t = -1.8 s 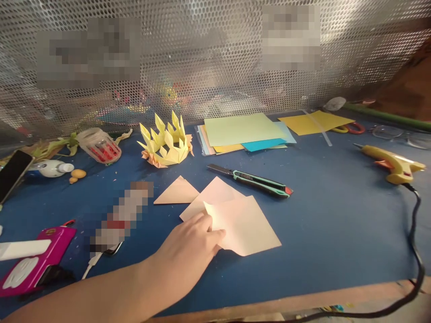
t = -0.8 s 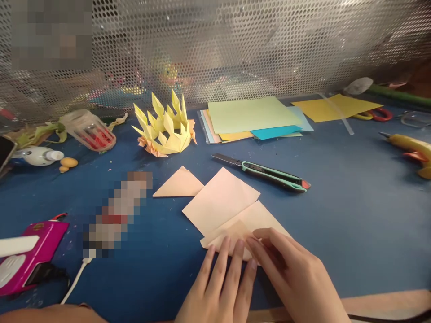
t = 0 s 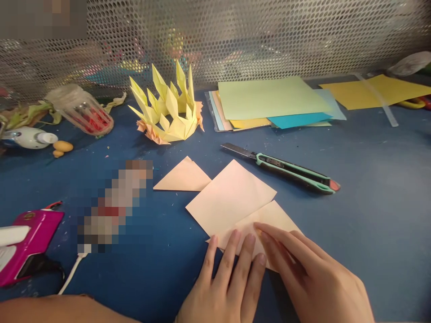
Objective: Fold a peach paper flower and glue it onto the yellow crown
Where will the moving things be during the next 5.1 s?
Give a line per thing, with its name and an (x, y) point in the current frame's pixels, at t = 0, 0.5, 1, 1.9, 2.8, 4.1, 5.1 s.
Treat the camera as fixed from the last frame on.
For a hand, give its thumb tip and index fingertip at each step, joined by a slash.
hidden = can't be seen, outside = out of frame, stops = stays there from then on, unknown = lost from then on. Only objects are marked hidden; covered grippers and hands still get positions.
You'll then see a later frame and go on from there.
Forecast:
peach paper sheet (folded into a triangle): (257, 235) (258, 234) (257, 234) (257, 233) (256, 233) (261, 237) (273, 243)
left hand: (253, 294)/(262, 256) (251, 289)/(258, 256) (252, 287)/(259, 255) (256, 294)/(258, 256) (254, 291)/(258, 256) (235, 281)/(249, 255) (246, 249)/(245, 236)
right hand: (269, 242)/(258, 232) (268, 240)/(258, 230) (267, 240)/(258, 230) (269, 240)/(261, 234) (268, 242)/(259, 233) (318, 281)/(269, 247) (277, 286)/(276, 247)

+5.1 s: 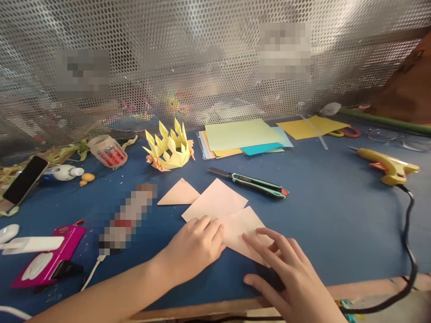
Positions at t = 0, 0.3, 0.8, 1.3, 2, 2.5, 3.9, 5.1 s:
peach paper sheet (folded into a triangle): (242, 233) (236, 239) (220, 260) (226, 251) (222, 234) (217, 226) stops
left hand: (223, 238)/(224, 232) (210, 238)/(214, 233) outside/(216, 234) (213, 314)/(214, 236) (223, 238)/(229, 217) (221, 236)/(226, 209) (211, 239)/(228, 235) (209, 242)/(225, 243)
right hand: (249, 268)/(244, 236) (262, 260)/(243, 250) (234, 264)/(224, 251) (252, 269)/(242, 258) (233, 229)/(222, 235) (234, 229)/(228, 235) (242, 226)/(233, 241) (242, 242)/(235, 248)

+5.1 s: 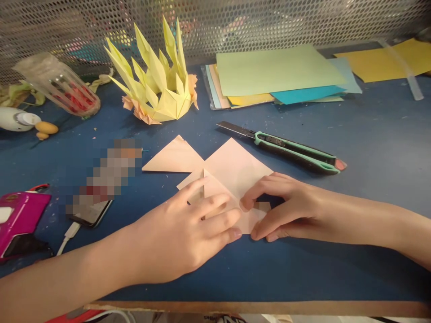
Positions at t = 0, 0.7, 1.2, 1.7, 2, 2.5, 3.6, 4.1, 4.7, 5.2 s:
peach paper sheet (folded into a triangle): (226, 205) (228, 208) (230, 209) (226, 209) (231, 209) (229, 198) (215, 195) stops
teal and black utility knife: (284, 148) (284, 148) (284, 148) (284, 148) (284, 148) (276, 140) (276, 173) (273, 180) (279, 182) (279, 184)
left hand: (216, 235)/(239, 232) (214, 225)/(219, 234) (222, 218)/(220, 235) (227, 221)/(230, 194) (221, 216)/(239, 180) (214, 206)/(208, 223) (229, 177)/(213, 189) (232, 177)/(219, 186) stops
right hand: (267, 237)/(255, 242) (280, 235)/(273, 241) (266, 231)/(242, 241) (249, 227)/(226, 206) (267, 163)/(259, 145) (280, 150)/(273, 136) (271, 188)/(250, 172) (265, 193)/(249, 176) (268, 191)/(256, 179) (267, 191)/(252, 180)

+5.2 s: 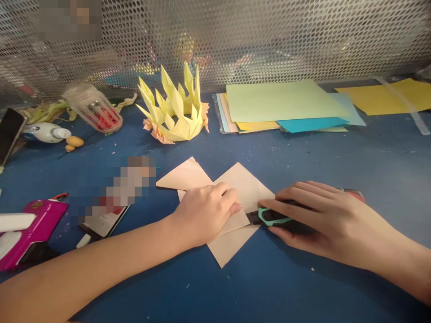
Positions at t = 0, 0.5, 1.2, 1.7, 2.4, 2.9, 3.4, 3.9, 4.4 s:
peach paper sheet (folded into a triangle): (222, 220) (222, 221) (223, 221) (221, 236) (224, 239) (224, 239) (223, 241) (223, 240) (230, 238)
teal and black utility knife: (286, 212) (284, 214) (281, 213) (287, 203) (281, 217) (279, 221) (276, 228) (273, 235) (313, 189)
left hand: (238, 202)/(224, 207) (237, 202)/(225, 207) (236, 200)/(226, 206) (232, 199)/(223, 214) (228, 205)/(229, 216) (230, 205)/(229, 214) (230, 204)/(227, 214) (231, 206)/(229, 213) (231, 208)/(230, 223)
right hand: (274, 219)/(259, 206) (271, 223)/(258, 209) (272, 225)/(259, 213) (282, 206)/(265, 198) (272, 228)/(256, 212) (272, 235)/(257, 216) unknown

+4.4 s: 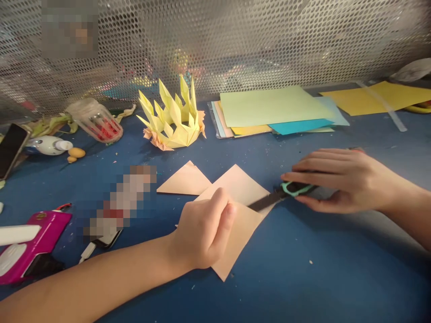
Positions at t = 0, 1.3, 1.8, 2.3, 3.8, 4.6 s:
peach paper sheet (folded into a triangle): (230, 235) (224, 266) (215, 248) (159, 245) (202, 188) (204, 178)
flat peach paper sheet: (237, 191) (237, 191) (237, 191) (237, 191) hidden (258, 240)
teal and black utility knife: (303, 185) (308, 175) stops
left hand: (230, 207)/(230, 222) (261, 266)/(260, 263) (208, 269)/(214, 232) (156, 261)/(148, 234) (192, 194)/(196, 180) (209, 215)/(213, 184)

